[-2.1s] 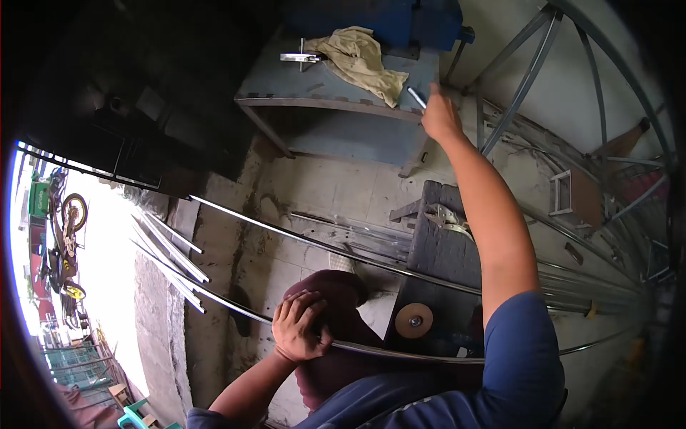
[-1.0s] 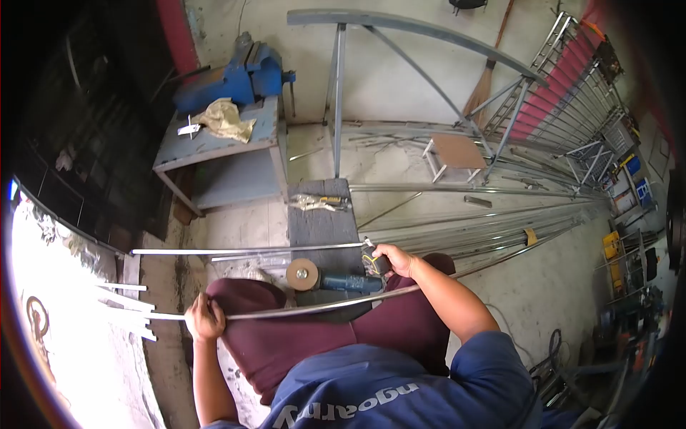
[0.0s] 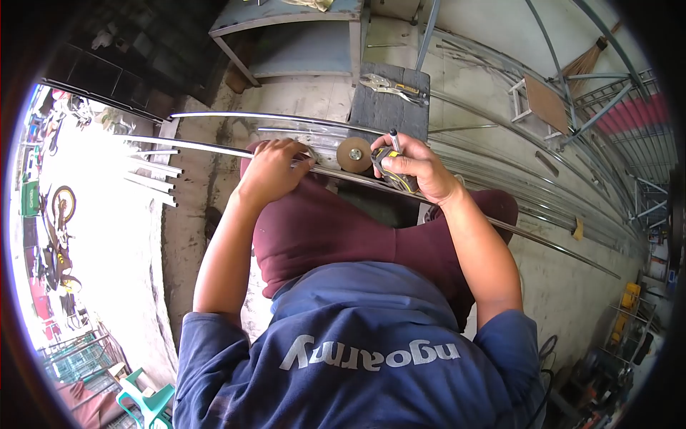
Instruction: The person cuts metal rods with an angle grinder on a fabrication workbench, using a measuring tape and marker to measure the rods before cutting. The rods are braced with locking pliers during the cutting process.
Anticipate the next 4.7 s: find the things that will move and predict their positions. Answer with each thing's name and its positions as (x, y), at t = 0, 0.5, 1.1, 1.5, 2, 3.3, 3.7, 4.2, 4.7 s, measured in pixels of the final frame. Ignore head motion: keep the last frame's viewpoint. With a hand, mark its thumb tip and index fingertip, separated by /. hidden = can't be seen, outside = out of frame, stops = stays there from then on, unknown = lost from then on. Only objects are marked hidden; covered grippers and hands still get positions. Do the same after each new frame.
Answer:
yellow and black tape measure: (394, 169) (370, 152) (480, 188) (447, 167) (442, 169) (387, 174) (474, 177) (428, 178) (457, 182)
white marker pen: (396, 142) (359, 139) (487, 183) (457, 166) (448, 165) (383, 168) (495, 180) (429, 179) (466, 180)
long shiny metal rod: (367, 181) (333, 165) (333, 165) (333, 165) (289, 132) (285, 160) (289, 166) (286, 164) (293, 167)
left hand: (309, 161)/(302, 151) (352, 151)/(340, 146) (141, 155)/(150, 153) (208, 112)/(218, 119) (254, 116)/(246, 127) (200, 133)/(203, 144) (153, 142)/(160, 149) (152, 140)/(157, 146) (149, 145)/(147, 146)
right hand: (386, 161)/(374, 152) (350, 159)/(357, 119) (475, 190)/(482, 192) (448, 172)/(452, 172) (442, 171)/(444, 171) (381, 169)/(387, 173) (485, 186)/(488, 189) (425, 180)/(425, 179) (463, 186)/(463, 182)

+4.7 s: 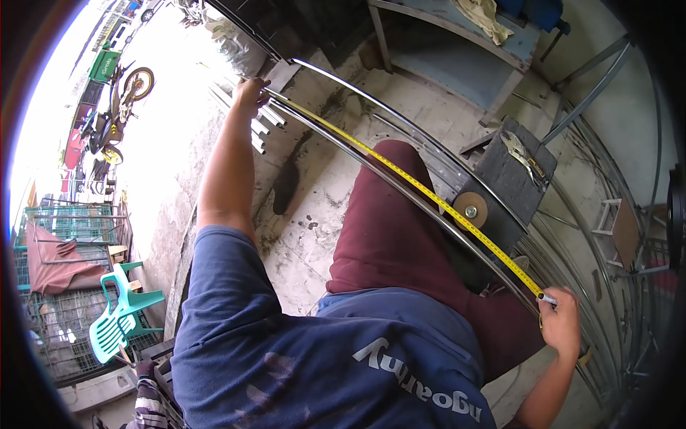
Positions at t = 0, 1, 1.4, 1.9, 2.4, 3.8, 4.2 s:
yellow and black tape measure: (546, 308) (522, 271) (523, 269) (524, 269) (520, 274) (558, 310) (554, 311)
white marker pen: (548, 299) (521, 270) (521, 268) (522, 269) (520, 272) (553, 308) (554, 310)
long shiny metal rod: (423, 206) (423, 207) (420, 206) (419, 205) (441, 231) (461, 244) (433, 215)
left hand: (262, 82)/(259, 80) (265, 75)/(267, 82) (265, 76)/(269, 83) (265, 78)/(270, 86) (267, 81)/(266, 86) (386, 166)/(383, 161) (339, 135)/(342, 130)
right hand: (543, 303)/(543, 299) (519, 272)/(519, 266) (521, 270)/(520, 263) (522, 269)/(521, 265) (521, 272)/(517, 274) (550, 309)/(550, 306) (551, 311)/(551, 304)

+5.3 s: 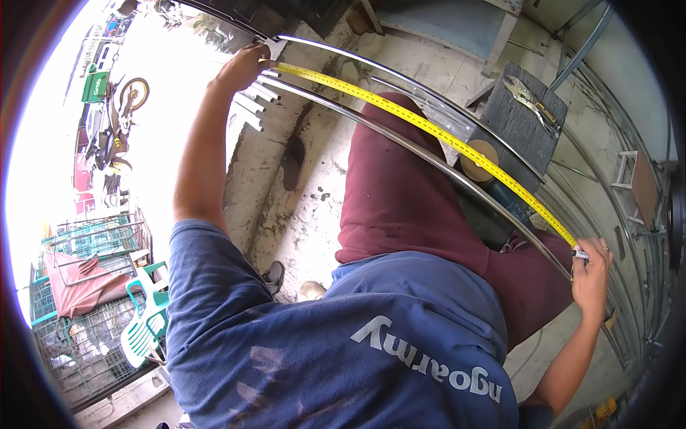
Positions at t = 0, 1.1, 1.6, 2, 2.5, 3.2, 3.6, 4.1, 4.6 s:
yellow and black tape measure: (580, 255) (584, 254) (585, 256) (571, 263) (571, 265) (579, 276) (574, 281) hidden hidden
white marker pen: (582, 254) (585, 254) (586, 256) (572, 256) (572, 259) (574, 277) (590, 271) (543, 142) (536, 129)
long shiny metal rod: (437, 163) (437, 163) (437, 163) (437, 163) (449, 172) (453, 179) (457, 185) (466, 193) (464, 191)
left hand: (276, 61)/(266, 60) (272, 63)/(265, 59) (272, 66)/(267, 61) (307, 85)/(309, 72) (361, 107)/(360, 99) (375, 119)/(375, 113) (377, 119)/(376, 114) (386, 120)/(387, 114) (384, 119)/(385, 114)
right hand: (580, 255)/(580, 246) (584, 253)/(585, 245) (583, 257)/(584, 249) (569, 258)/(570, 254) (566, 260)/(568, 257) (571, 280)/(578, 263) (584, 267)/(593, 255) (539, 123)/(531, 130) (537, 115)/(527, 119)

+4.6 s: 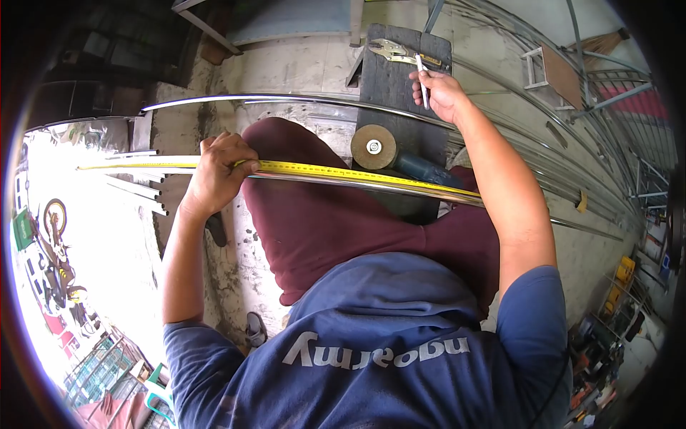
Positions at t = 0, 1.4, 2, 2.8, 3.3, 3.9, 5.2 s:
yellow and black tape measure: hidden hidden (523, 229) (513, 241) (501, 248) (507, 237) (513, 233)
white marker pen: (422, 83) (424, 58) (382, 197) (375, 212) (369, 213) (360, 214) (414, 224)
long shiny metal rod: (370, 186) (369, 185) (346, 176) (342, 175) (328, 168) (327, 172) (354, 178)
clear marker cap: (419, 61) (416, 109) hidden hidden hidden hidden hidden
left hand: (254, 166)/(253, 159) (253, 167)/(251, 162) (256, 166)/(253, 159) (283, 175)/(277, 165) (263, 173)/(256, 164) (257, 169)/(250, 162) (255, 168)/(248, 163)
right hand: (417, 67)/(408, 76) (411, 53)/(417, 63) (343, 197)/(351, 190) (349, 203)/(354, 199) (342, 206)/(349, 199) (331, 206)/(338, 203) (387, 210)/(399, 210)

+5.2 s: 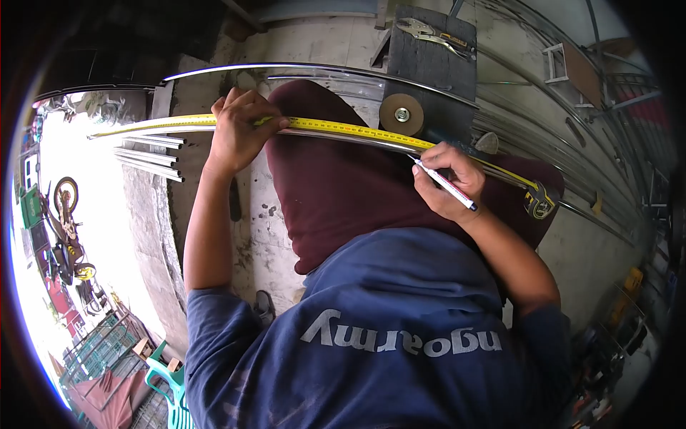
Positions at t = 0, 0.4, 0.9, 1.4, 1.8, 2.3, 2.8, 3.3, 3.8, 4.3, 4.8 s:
yellow and black tape measure: (539, 203) (538, 204) (538, 200) (541, 202) (542, 201) (542, 201) (544, 192) (556, 182) (544, 140) (515, 133) (516, 133)
white marker pen: (444, 183) (394, 168) (453, 183) (428, 184) (428, 183) (425, 183) (527, 217) (553, 200) (548, 152) (523, 143) (499, 132)
long shiny metal rod: (381, 144) (362, 139) (387, 145) (383, 146) (383, 146) (383, 146) (396, 149) (428, 154) stops
left hand: (283, 122)/(275, 118) (283, 121)/(277, 117) (284, 122)/(277, 118) (286, 122)/(277, 116) (287, 121)/(278, 116) (285, 121)/(277, 115) (285, 120)/(277, 116) (310, 83)/(302, 79) (378, 96)/(402, 59) (440, 70)/(446, 64) (435, 84)/(444, 81)
right hand: (416, 169)/(430, 168) (367, 156)/(379, 155) (424, 165)/(439, 165) (406, 164)/(421, 163) (406, 163)/(422, 164) (406, 163)/(423, 165) (518, 184)/(536, 184) (533, 187)/(564, 173) (524, 148)/(556, 129) (507, 135)/(531, 127) (489, 136)/(515, 123)

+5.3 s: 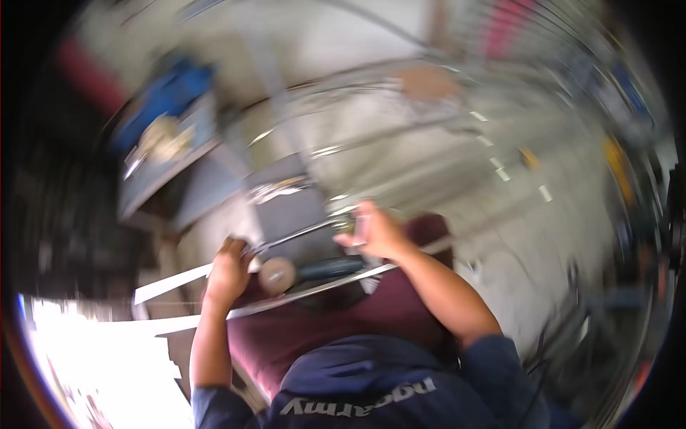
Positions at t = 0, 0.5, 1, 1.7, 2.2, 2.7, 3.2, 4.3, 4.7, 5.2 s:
yellow and black tape measure: (346, 227) (269, 162) (189, 132) stops
white marker pen: (358, 228) (250, 172) (189, 139) (298, 173) (296, 264) (294, 286) (285, 292) (302, 260) (218, 177) (203, 131)
long shiny metal rod: (332, 284) (290, 290) (271, 294) (290, 288) (302, 293) stops
clear marker cap: hidden hidden hidden hidden (239, 295) (237, 301) (245, 298) (279, 277) hidden hidden
left hand: (250, 254)/(247, 245) (212, 284)/(206, 280) (206, 283)/(199, 279) (206, 289)/(199, 285) (253, 297)/(234, 285) (214, 294)/(223, 290) (229, 301)/(236, 297) (282, 282)/(274, 275) (214, 196)/(207, 196) (200, 144)/(192, 144)
right hand: (340, 239)/(353, 213) (249, 148)/(259, 156) (185, 144)/(186, 125) (285, 183)/(284, 161) (279, 279)/(281, 263) (286, 292)/(286, 282) (277, 298)/(278, 285) (288, 268)/(299, 265) (293, 275)/(295, 254) (312, 261)/(318, 246)

